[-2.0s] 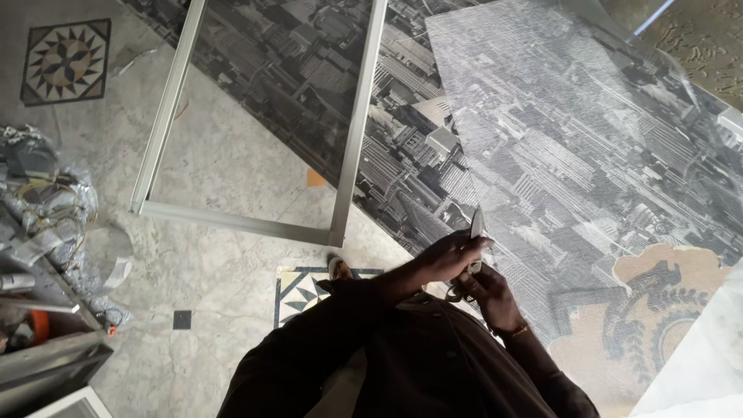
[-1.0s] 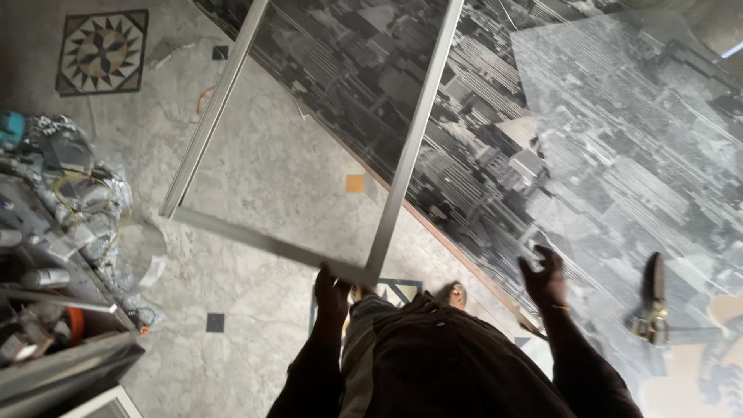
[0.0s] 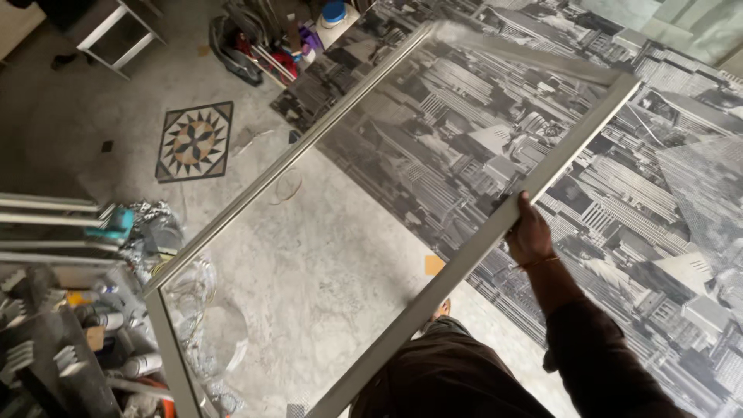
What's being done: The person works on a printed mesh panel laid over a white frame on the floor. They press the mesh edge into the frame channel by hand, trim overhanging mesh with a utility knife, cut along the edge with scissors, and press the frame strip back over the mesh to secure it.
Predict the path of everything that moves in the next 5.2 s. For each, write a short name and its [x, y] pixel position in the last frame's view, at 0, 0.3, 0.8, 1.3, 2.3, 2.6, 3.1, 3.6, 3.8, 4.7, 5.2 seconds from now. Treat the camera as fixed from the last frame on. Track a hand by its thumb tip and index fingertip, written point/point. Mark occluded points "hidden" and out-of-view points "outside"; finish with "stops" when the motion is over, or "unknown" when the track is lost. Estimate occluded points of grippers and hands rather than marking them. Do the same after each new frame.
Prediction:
white window frame with mesh: [366, 215] [485, 164] [542, 208] [521, 174] [474, 115] [442, 110] [410, 112] [414, 113] [413, 108] [402, 90] [407, 95]
left hand: [238, 395]/[251, 400] [241, 283]/[252, 297] [345, 123]/[339, 135] [378, 89]/[371, 93] [355, 128]/[351, 126] [348, 139]/[345, 139] [336, 144]/[336, 134] [339, 133]/[350, 132] [339, 134]/[351, 133] [340, 140]/[345, 133] [342, 135]/[344, 132]
right hand: [527, 193]/[502, 197] [641, 219]/[613, 212] [606, 399]/[593, 375] [541, 343]/[530, 337] [415, 213]/[420, 217] [394, 217]/[397, 219] [372, 204]/[381, 206] [323, 209]/[329, 205] [318, 224]/[324, 218] [342, 147]/[351, 138] [343, 146]/[349, 142]

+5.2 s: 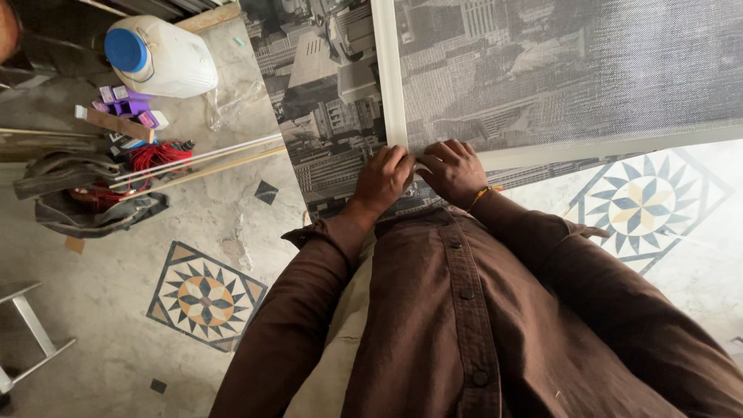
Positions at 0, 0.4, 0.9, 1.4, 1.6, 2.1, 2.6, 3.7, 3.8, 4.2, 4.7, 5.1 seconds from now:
white window frame with mesh: [592, 46] [593, 49] [595, 48] [590, 37] [581, 23] outside outside outside outside outside outside [647, 17]
left hand: [411, 166]/[410, 160] [405, 160]/[408, 145] [408, 160]/[399, 147] [428, 181]/[421, 160] [418, 178]/[411, 155] [424, 157]/[420, 151] [437, 176]/[431, 149] [471, 175]/[464, 142] [470, 176]/[463, 144] [466, 175]/[461, 145] [464, 174]/[457, 145] [533, 158]/[533, 127]
right hand: [421, 171]/[421, 161] [412, 161]/[415, 154] [417, 163]/[409, 155] [433, 161]/[431, 159] [419, 157]/[423, 155] [439, 164]/[433, 151] [438, 152]/[445, 148] [501, 149]/[496, 144] [505, 147]/[497, 146] [535, 147]/[526, 138] [555, 139]/[549, 133] [585, 142]/[581, 133]

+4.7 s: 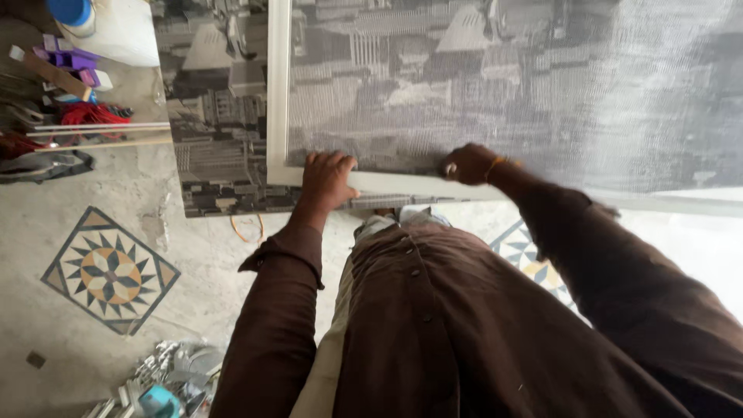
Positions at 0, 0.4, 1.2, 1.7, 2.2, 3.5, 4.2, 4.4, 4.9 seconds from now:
white window frame with mesh: [522, 64] [518, 91] [525, 87] [525, 83] [548, 74] [543, 86] [557, 80] [566, 61] [591, 71]
left hand: [357, 192]/[353, 164] [423, 192]/[424, 164] [460, 199]/[462, 166] [462, 199]/[460, 168] [458, 198]/[456, 169] [549, 201]/[552, 175] [550, 196]/[553, 172] [559, 189]/[564, 159] [627, 185]/[629, 159]
right hand: [445, 179]/[443, 173] [462, 187]/[461, 178] [485, 172]/[481, 166] [507, 181]/[499, 179] [536, 180]/[532, 175] [572, 183]/[563, 180] [619, 206]/[618, 177] [628, 193]/[626, 169] [655, 171]/[649, 164]

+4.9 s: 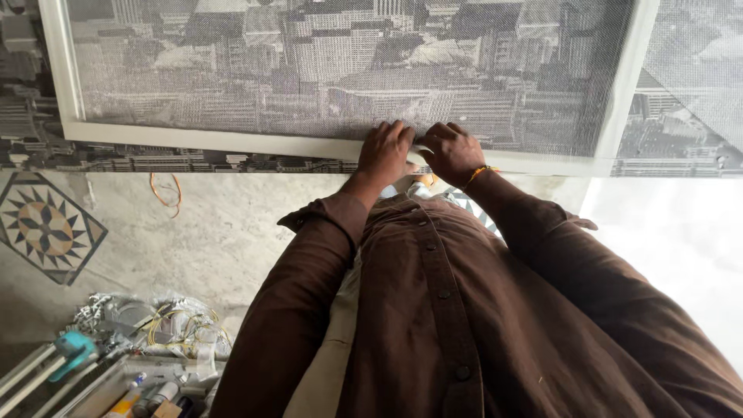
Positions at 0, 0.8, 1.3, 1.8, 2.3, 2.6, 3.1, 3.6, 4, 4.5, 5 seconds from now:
white window frame with mesh: [342, 41] [333, 51] [402, 58] [372, 69] [366, 65] [361, 66] [353, 65] [339, 59] [335, 69] [328, 58] [325, 48]
left hand: [412, 167]/[408, 139] [414, 170]/[410, 139] [424, 164]/[425, 136] [474, 172]/[466, 142] [472, 174]/[469, 140] [508, 174]/[502, 151] [518, 176]/[519, 140] [524, 179]/[524, 142] [568, 157]/[565, 144] [566, 178]/[560, 142] [565, 179]/[560, 145]
right hand: [420, 154]/[415, 145] [442, 149]/[439, 148] [471, 159]/[465, 143] [478, 150]/[477, 145] [506, 150]/[497, 151] [533, 158]/[527, 148] [536, 154]/[525, 149] [559, 171]/[546, 152] [583, 167]/[577, 154] [580, 152]/[576, 151] [596, 154]/[594, 143]

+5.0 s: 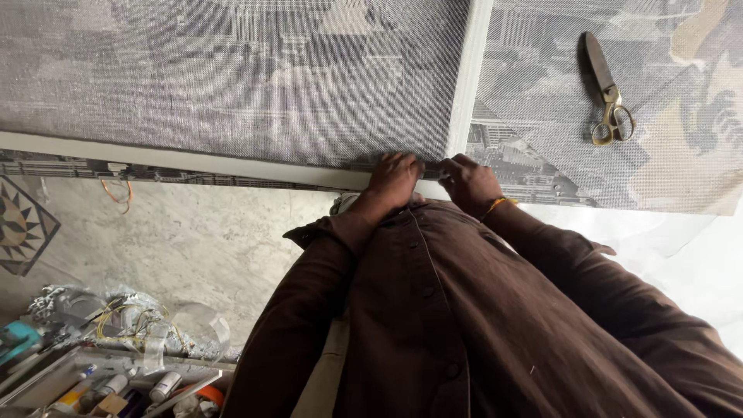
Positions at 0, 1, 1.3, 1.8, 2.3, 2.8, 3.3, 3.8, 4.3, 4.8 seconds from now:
white window frame with mesh: [221, 64] [235, 27] [227, 16] [223, 3] stops
metal try square: hidden hidden hidden [673, 113] [673, 113] outside outside [531, 63] [201, 133] [132, 65]
loose wire mesh sheet: [609, 75] [609, 75] [609, 75] [609, 75] outside outside outside outside hidden hidden
left hand: [424, 202]/[420, 169] [403, 199]/[392, 159] [403, 194]/[390, 156] [518, 221]/[547, 199] [592, 196]/[635, 172] [580, 208]/[645, 161] [496, 217]/[511, 196] [280, 228]/[279, 212] [181, 285]/[174, 277] [76, 212]/[68, 204]
right hand: [441, 181]/[442, 170] [661, 141]/[662, 135] [573, 223]/[560, 217] [707, 244]/[697, 226] [700, 220]/[710, 187] [624, 160]/[655, 145] outside [567, 102]/[544, 100] [205, 120]/[215, 121] [129, 46]/[138, 44]

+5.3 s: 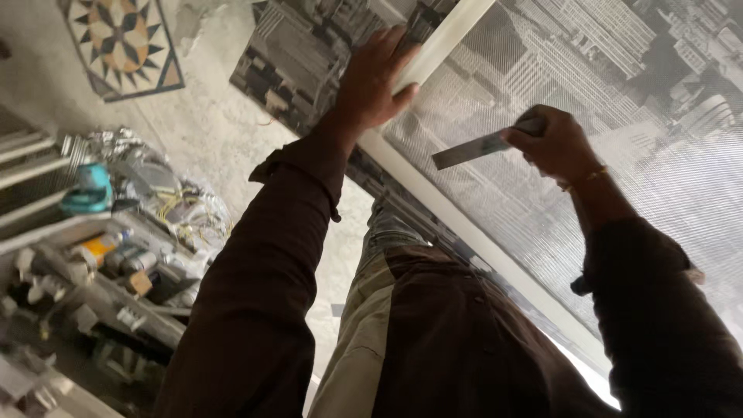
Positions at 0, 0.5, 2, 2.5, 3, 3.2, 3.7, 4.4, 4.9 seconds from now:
white window frame with mesh: [615, 128] [616, 137] hidden hidden [624, 161] [625, 171] [607, 185] [609, 185] [599, 197]
metal try square: [485, 145] [434, 129] [465, 159] [465, 154] [440, 156] [463, 170] [482, 185] [464, 175] [506, 212]
left hand: [415, 89]/[415, 44] [436, 99]/[446, 43] unknown
right hand: [504, 139]/[514, 142] [451, 120]/[468, 116] [484, 156]/[495, 149] [478, 156]/[491, 147] [456, 156]/[469, 146] [481, 169]/[495, 158] [499, 181]/[508, 172] [467, 179]/[480, 172] [520, 209]/[534, 199]

